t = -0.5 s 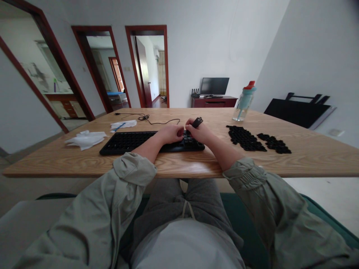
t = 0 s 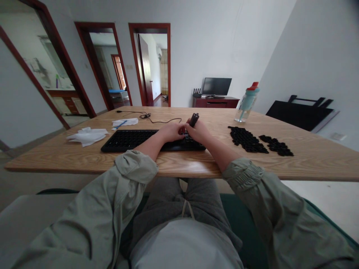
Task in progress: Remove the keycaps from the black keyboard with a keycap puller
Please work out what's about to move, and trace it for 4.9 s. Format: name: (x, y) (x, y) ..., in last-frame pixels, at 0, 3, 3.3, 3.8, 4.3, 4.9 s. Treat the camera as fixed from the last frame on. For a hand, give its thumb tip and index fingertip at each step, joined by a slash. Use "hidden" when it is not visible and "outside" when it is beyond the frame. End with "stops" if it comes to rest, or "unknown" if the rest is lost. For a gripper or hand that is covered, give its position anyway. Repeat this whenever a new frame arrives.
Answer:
black-handled keycap puller: (192, 123) (198, 115) (201, 114) (203, 113) (205, 113) (207, 112)
left hand: (184, 136)/(183, 134) (188, 135)/(186, 131) (189, 131)/(186, 128) (188, 128)/(186, 127) (186, 125)/(184, 123) (193, 127)/(190, 126)
right hand: (185, 125)/(185, 129) (190, 113)/(194, 116) (193, 111)/(198, 115) (195, 109)/(198, 114) unknown

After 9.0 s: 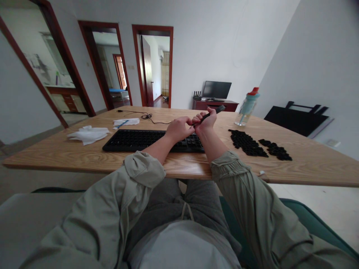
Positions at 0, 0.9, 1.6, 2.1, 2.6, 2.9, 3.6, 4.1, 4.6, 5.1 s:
black-handled keycap puller: (210, 114) (206, 113) (203, 115) (203, 117) (202, 116) (204, 115) stops
left hand: (193, 128)/(191, 126) (194, 128)/(192, 126) (190, 125)/(188, 124) (188, 125)/(186, 123) (185, 125)/(185, 124) (183, 121)/(182, 119) (184, 120)/(182, 119) (188, 123)/(186, 124) (187, 121)/(187, 122) (186, 120)/(188, 123)
right hand: (209, 107)/(206, 116) (204, 106)/(202, 114) (195, 111)/(194, 117) (192, 117)/(191, 118) (193, 115)/(191, 119) (195, 113)/(194, 117) (197, 111)/(195, 118) (203, 108)/(199, 116) (201, 110)/(197, 117) (201, 111)/(197, 117)

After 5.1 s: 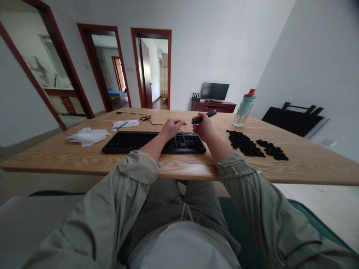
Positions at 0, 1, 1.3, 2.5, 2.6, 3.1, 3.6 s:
black-handled keycap puller: (204, 117) (204, 119) (203, 119) (206, 113) (206, 114) (211, 110) (208, 113)
left hand: (185, 121)/(186, 124) (193, 131)/(193, 134) (194, 133)/(193, 135) (174, 115)/(175, 122) stops
right hand: (199, 112)/(196, 118) (201, 115)/(200, 119) (200, 115)/(199, 119) (200, 109)/(201, 117) (200, 110)/(200, 117) (202, 108)/(203, 115) (203, 108)/(204, 118)

